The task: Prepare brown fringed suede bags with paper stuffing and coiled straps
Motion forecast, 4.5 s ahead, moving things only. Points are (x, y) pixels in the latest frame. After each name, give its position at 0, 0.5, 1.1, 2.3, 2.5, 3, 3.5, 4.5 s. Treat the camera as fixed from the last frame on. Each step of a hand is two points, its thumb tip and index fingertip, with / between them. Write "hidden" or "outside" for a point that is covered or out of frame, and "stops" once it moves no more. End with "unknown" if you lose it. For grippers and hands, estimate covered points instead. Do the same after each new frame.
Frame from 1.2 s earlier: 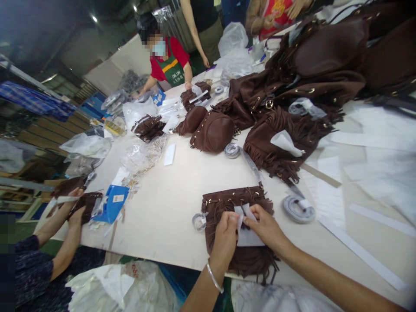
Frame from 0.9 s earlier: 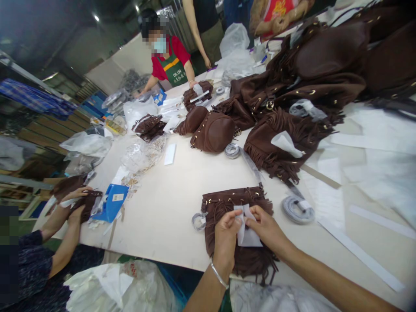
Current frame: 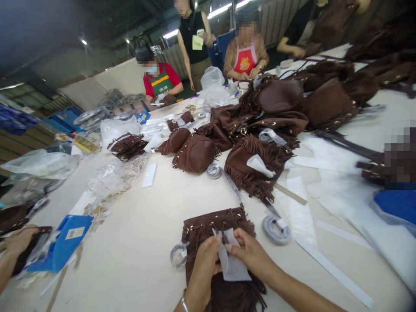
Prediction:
white wrapping paper: (232, 258) (230, 260) (224, 261) (223, 256) (226, 258) (223, 256) (225, 246) (225, 261)
left hand: (223, 238)/(228, 239) (230, 240)/(229, 238) (229, 242)/(229, 241) (228, 250)/(225, 245) (230, 255)/(226, 245) (220, 255)/(222, 249) (224, 258)/(228, 250) (227, 250)/(223, 247)
right hand: (227, 246)/(231, 244) (230, 246)/(235, 246) (226, 248)/(231, 244) (225, 245)/(228, 237) (225, 242)/(229, 239) (223, 240)/(227, 241) (226, 238)/(229, 238) (224, 237)/(227, 240)

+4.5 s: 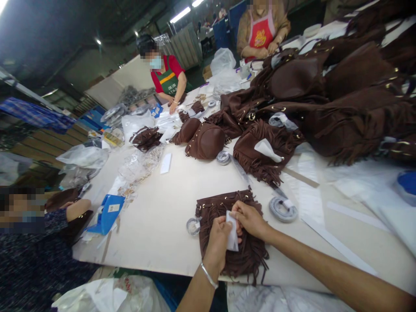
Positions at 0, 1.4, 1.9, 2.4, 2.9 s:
right hand: (231, 212)/(234, 215) outside outside outside (235, 218)/(235, 221)

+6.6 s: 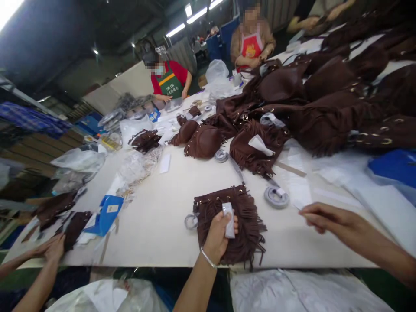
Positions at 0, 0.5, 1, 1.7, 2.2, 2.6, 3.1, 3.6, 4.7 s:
brown fringed suede bag: (229, 225) (229, 225) (229, 225) (229, 225) (229, 225) (229, 225) (220, 217) (183, 213) hidden
white wrapping paper: (228, 220) (228, 217) (229, 217) (225, 215) (223, 213) (231, 217) (226, 219) (177, 220) hidden
left hand: (232, 210)/(234, 210) (235, 219)/(234, 211) (237, 221)/(236, 211) (224, 206)/(230, 205) (221, 208)/(227, 210) (228, 207)/(237, 209) (227, 233)/(216, 218) (162, 225)/(173, 214) unknown
right hand: (316, 218)/(309, 216) (230, 212)/(230, 214) (235, 214)/(231, 214) (230, 209)/(234, 205) (231, 207)/(236, 208) (230, 208)/(236, 212) (240, 215)/(237, 200) (212, 188)/(211, 184) (229, 159)/(226, 159)

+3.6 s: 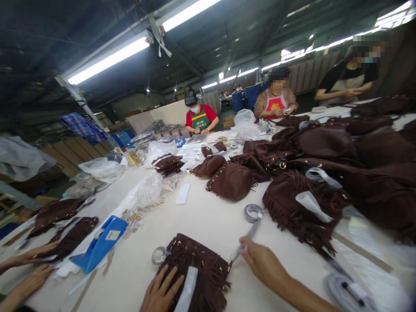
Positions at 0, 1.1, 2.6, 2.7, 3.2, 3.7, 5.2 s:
brown fringed suede bag: (194, 276) hidden (154, 261) stops
white wrapping paper: (187, 289) hidden (157, 256) stops
brown fringed suede bag with wrapped tassels: (307, 208) (307, 208) (234, 228) (234, 228) (218, 220) (212, 221) (212, 221)
brown suede bag with gold eyelets: (230, 181) (230, 181) (230, 181) (230, 181) (231, 179) (285, 216) (291, 235)
coiled wrapped strap: (253, 212) hidden (178, 202) stops
right hand: (243, 251)/(240, 243) (270, 216)/(266, 214) (264, 229)/(264, 224) (261, 232)/(261, 226) (229, 175)/(231, 166) (304, 191)/(303, 195) (331, 275)/(305, 245)

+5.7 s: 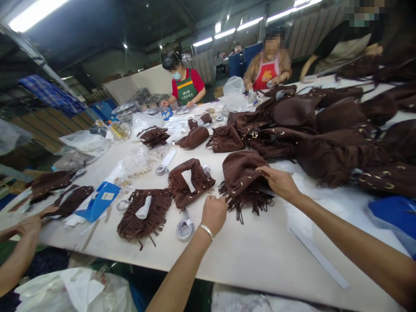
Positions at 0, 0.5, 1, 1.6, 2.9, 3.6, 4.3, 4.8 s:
brown suede bag with gold eyelets: (246, 176) (238, 186) (242, 190) (239, 181) (239, 186) (236, 186) stops
long plastic-wrapped strap: hidden hidden hidden hidden hidden (239, 264) (243, 290) hidden
left hand: (227, 206)/(225, 206) (220, 217)/(219, 219) (228, 223)/(214, 208) (223, 197)/(214, 192) (213, 194)/(210, 187) (210, 192)/(207, 183) (206, 198)/(205, 188) (210, 198)/(205, 187)
right hand: (265, 177)/(256, 172) (261, 189)/(252, 185) (268, 208)/(260, 205) (257, 196)/(251, 194) unknown

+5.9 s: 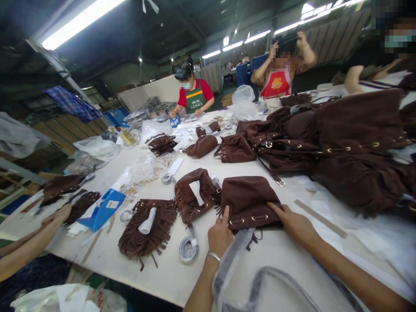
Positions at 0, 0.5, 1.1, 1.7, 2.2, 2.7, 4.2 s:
left hand: (226, 231)/(227, 207) (229, 228)/(228, 206) (227, 219)/(220, 213) (221, 222)/(220, 218) (220, 224)/(221, 203) (220, 228)/(222, 206) (216, 264)/(216, 248)
right hand: (286, 218)/(270, 204) (232, 179)/(239, 175) (252, 168)/(251, 169) (257, 182)/(261, 186) (251, 188)/(249, 182) (248, 190)/(253, 188) (326, 271)/(314, 251)

